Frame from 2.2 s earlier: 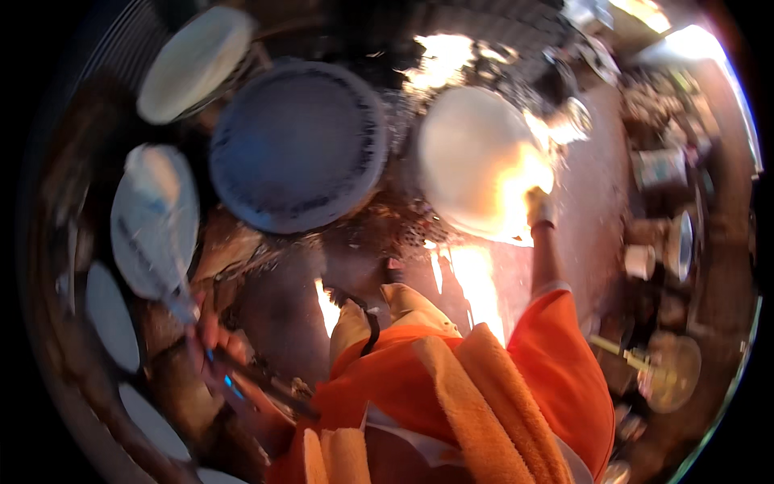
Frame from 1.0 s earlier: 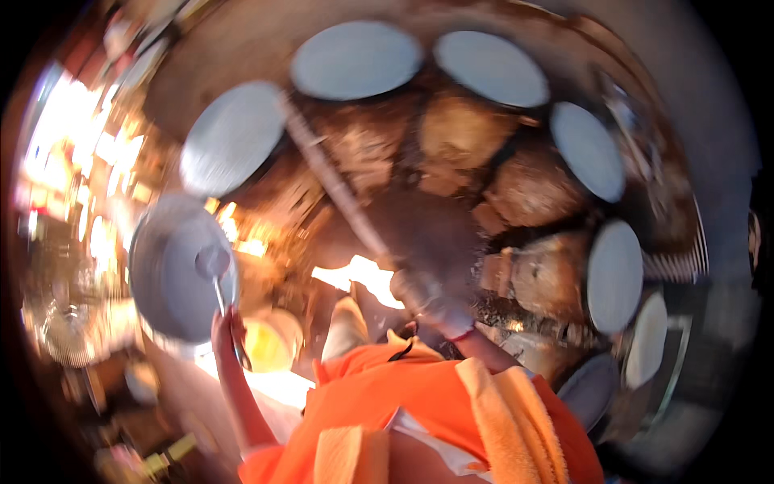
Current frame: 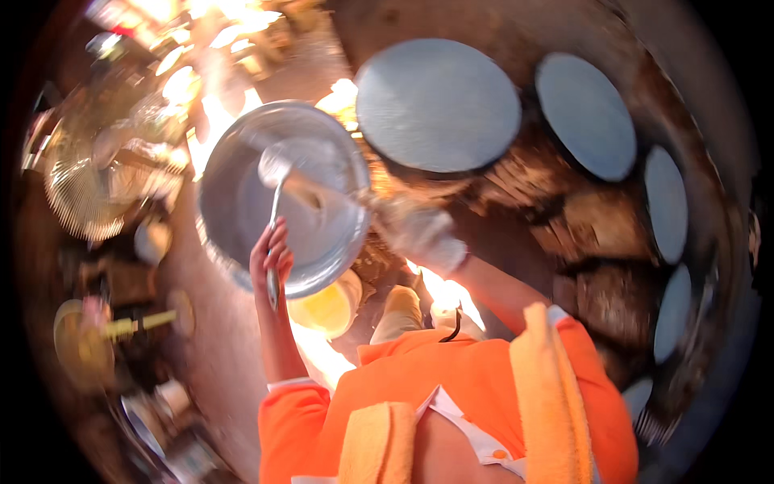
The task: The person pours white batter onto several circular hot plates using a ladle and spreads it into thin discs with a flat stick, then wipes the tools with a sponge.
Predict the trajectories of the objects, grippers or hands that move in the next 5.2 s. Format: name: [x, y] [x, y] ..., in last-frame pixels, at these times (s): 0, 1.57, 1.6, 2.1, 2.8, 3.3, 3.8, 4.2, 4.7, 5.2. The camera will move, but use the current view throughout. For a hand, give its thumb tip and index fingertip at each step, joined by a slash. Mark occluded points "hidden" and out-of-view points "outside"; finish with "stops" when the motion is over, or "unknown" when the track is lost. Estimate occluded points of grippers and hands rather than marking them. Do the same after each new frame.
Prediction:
metal ladle with blue-marked handle: [276, 203] [283, 230] [275, 238] [163, 204] [231, 215] [428, 237] [627, 387] [598, 452] outside outside
long flat spreading stick: [333, 198] [390, 203] [386, 214] [394, 182] [367, 204] [527, 268] outside outside outside outside
left hand: [266, 230]/[278, 224] [279, 248]/[284, 251] [275, 250]/[282, 253] [180, 235]/[191, 228] [234, 229]/[243, 228] [394, 261]/[412, 263] [625, 371]/[615, 383] [600, 444]/[592, 449] [529, 476]/[532, 471] [545, 480]/[548, 482]
right hand: [399, 213]/[377, 192] [423, 254]/[418, 232] [423, 257]/[417, 234] [442, 238]/[436, 225] [414, 263]/[413, 246] [513, 332]/[508, 324] outside outside [485, 472]/[482, 471] [510, 474]/[496, 475]

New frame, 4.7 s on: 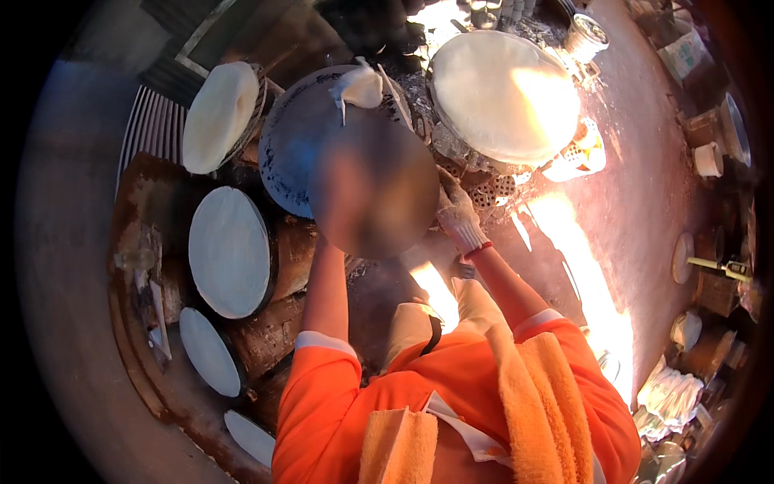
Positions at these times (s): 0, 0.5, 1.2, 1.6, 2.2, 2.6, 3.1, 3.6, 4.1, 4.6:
metal ladle with blue-marked handle: [342, 115] [318, 106] [235, 191] [239, 196] [243, 175] [276, 132] [281, 228] [269, 245] [209, 288] [225, 329]
long flat spreading stick: [403, 111] [379, 119] [344, 132] [353, 121] [328, 136] [334, 140] [325, 158] [336, 176] [267, 197] [287, 223]
left hand: [351, 164]/[346, 167] [314, 142]/[307, 134] [237, 226]/[249, 211] [243, 226]/[255, 214] [250, 197]/[261, 191] [290, 158]/[287, 155] [298, 274]/[280, 256] [290, 302]/[287, 284] [224, 319]/[226, 304] [240, 356]/[242, 348]
right hand: [434, 189]/[434, 175] [396, 198]/[417, 186] [366, 167]/[360, 144] [377, 158]/[373, 138] [372, 157]/[364, 145] [383, 168]/[373, 153] [376, 176]/[360, 164] [381, 217]/[380, 200] [277, 238]/[280, 233] [289, 256]/[287, 259]

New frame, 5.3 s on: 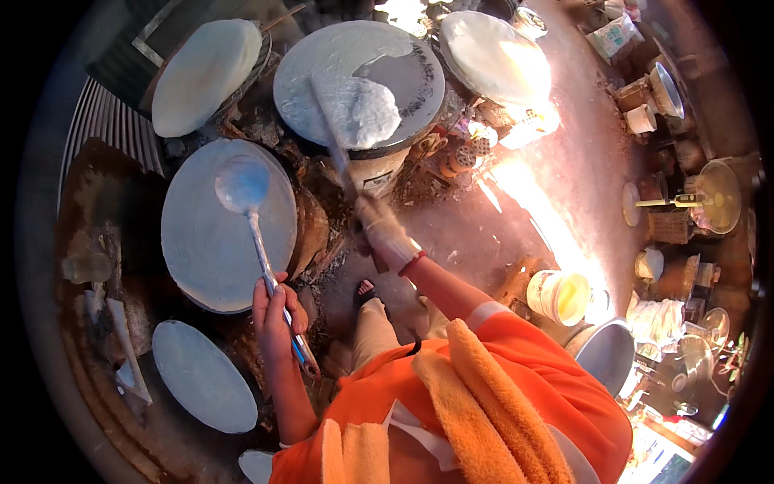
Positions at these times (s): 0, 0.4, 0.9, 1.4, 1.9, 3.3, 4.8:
metal ladle with blue-marked handle: [260, 246] [301, 262] [331, 212] [356, 181] [379, 156] [351, 89] [306, 271]
long flat spreading stick: [337, 151] [415, 134] [438, 102] [436, 95] [427, 99] [406, 77] [342, 154]
left hand: [279, 286]/[282, 275] [326, 298]/[329, 283] [353, 256]/[356, 240] [382, 223]/[384, 207] [400, 193]/[402, 182] [362, 99]/[367, 106] [319, 297]/[330, 279]
right hand: [363, 200]/[362, 192] [435, 176]/[424, 173] [467, 137]/[457, 136] [473, 120]/[463, 126] [471, 114]/[469, 125] [443, 107]/[433, 96] [419, 206]/[402, 188]

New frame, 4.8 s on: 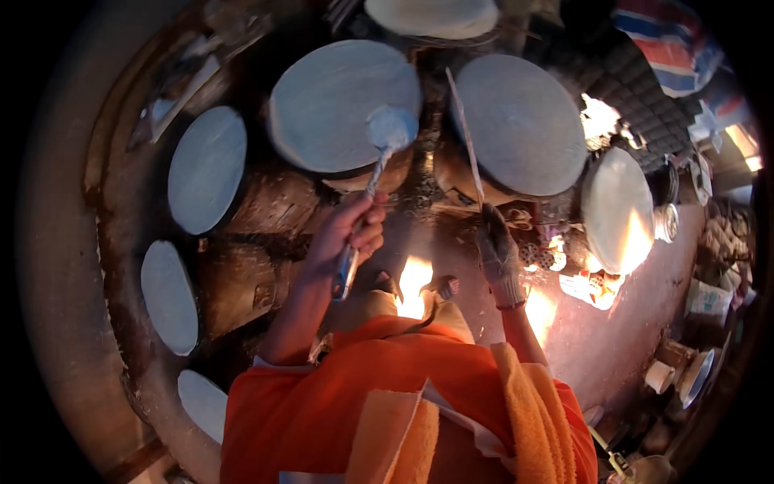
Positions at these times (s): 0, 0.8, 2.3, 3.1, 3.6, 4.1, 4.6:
metal ladle with blue-marked handle: [376, 175] [231, 240] [225, 213] [234, 146] [203, 228] [251, 414] [275, 456]
long flat spreading stick: [469, 148] [239, 283] [232, 247] [242, 188] [226, 253] [274, 417] [300, 463]
thin round white cooked sheet: [343, 105] [350, 114] [358, 101] outside [423, 6] [386, 15] [386, 15]
left hand: [363, 198]/[383, 197] [229, 277]/[239, 260] [228, 240]/[236, 228] [222, 187]/[236, 175] [218, 251]/[226, 232] [265, 421]/[262, 410] [294, 467]/[288, 455]
right hand: [478, 233]/[480, 211] [424, 100]/[429, 118] [394, 39]/[403, 36] outside [424, 29]/[422, 15] [279, 253]/[260, 239] [212, 324]/[199, 320]

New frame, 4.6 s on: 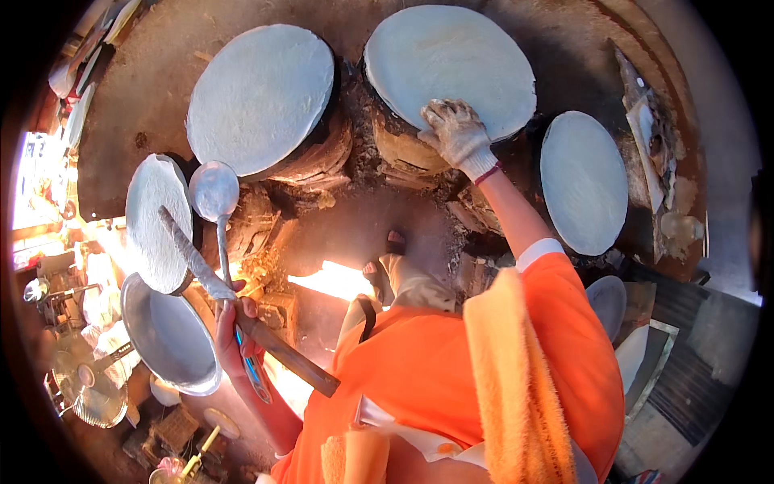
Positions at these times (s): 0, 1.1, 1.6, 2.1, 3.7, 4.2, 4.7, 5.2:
metal ladle with blue-marked handle: [224, 254] [394, 136] [557, 213] [619, 218] [178, 379] [177, 377] [157, 347] [161, 346]
long flat spreading stick: [237, 312] [370, 172] [525, 243] [592, 247] [204, 396] [197, 401] [172, 369] [175, 374]
thin round white cooked sheet: [449, 73] [651, 122] [659, 354] [615, 365] hidden hidden [599, 387] [599, 387]
left hand: [224, 303]/[236, 281] [361, 165]/[374, 162] [529, 226]/[537, 232] [595, 246]/[595, 241] [198, 400]/[196, 386] [189, 401]/[188, 388] [168, 376]/[170, 362] [166, 375]/[169, 361]
right hand: [423, 133]/[427, 107] [727, 184]/[725, 186] [646, 412]/[641, 407] [599, 399]/[598, 403] [197, 316]/[176, 292] [187, 275]/[172, 271] [276, 194]/[285, 164] [195, 113]/[198, 95]

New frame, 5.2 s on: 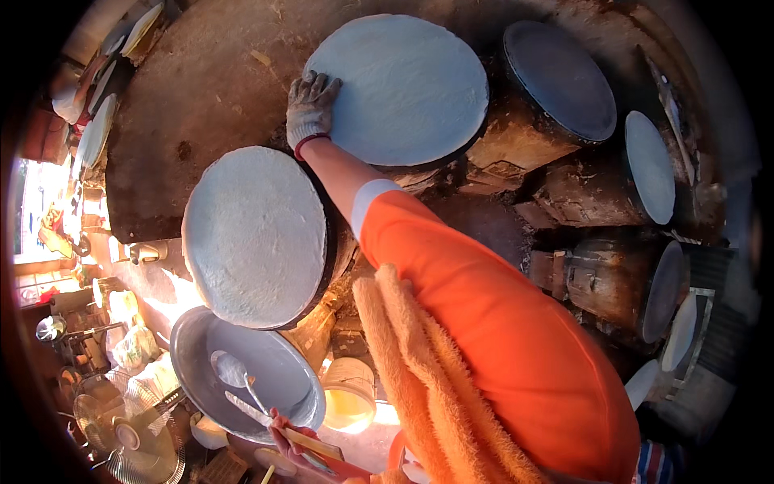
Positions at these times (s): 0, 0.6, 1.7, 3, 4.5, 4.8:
metal ladle with blue-marked handle: [254, 394] [255, 393] [298, 402] [216, 438] [574, 69] [577, 73]
long flat spreading stick: [281, 427] [282, 416] [294, 368] [199, 414] [601, 120] [615, 130]
left hand: [266, 430]/[269, 411] [275, 418]/[276, 404] [307, 396]/[308, 397] [224, 446]/[228, 443] [561, 90]/[562, 75] [545, 83]/[571, 74]
right hand: [299, 100]/[301, 80] [479, 150]/[489, 113] [314, 371]/[314, 367] [235, 404]/[211, 402] [596, 148]/[596, 141] [614, 161]/[615, 149]

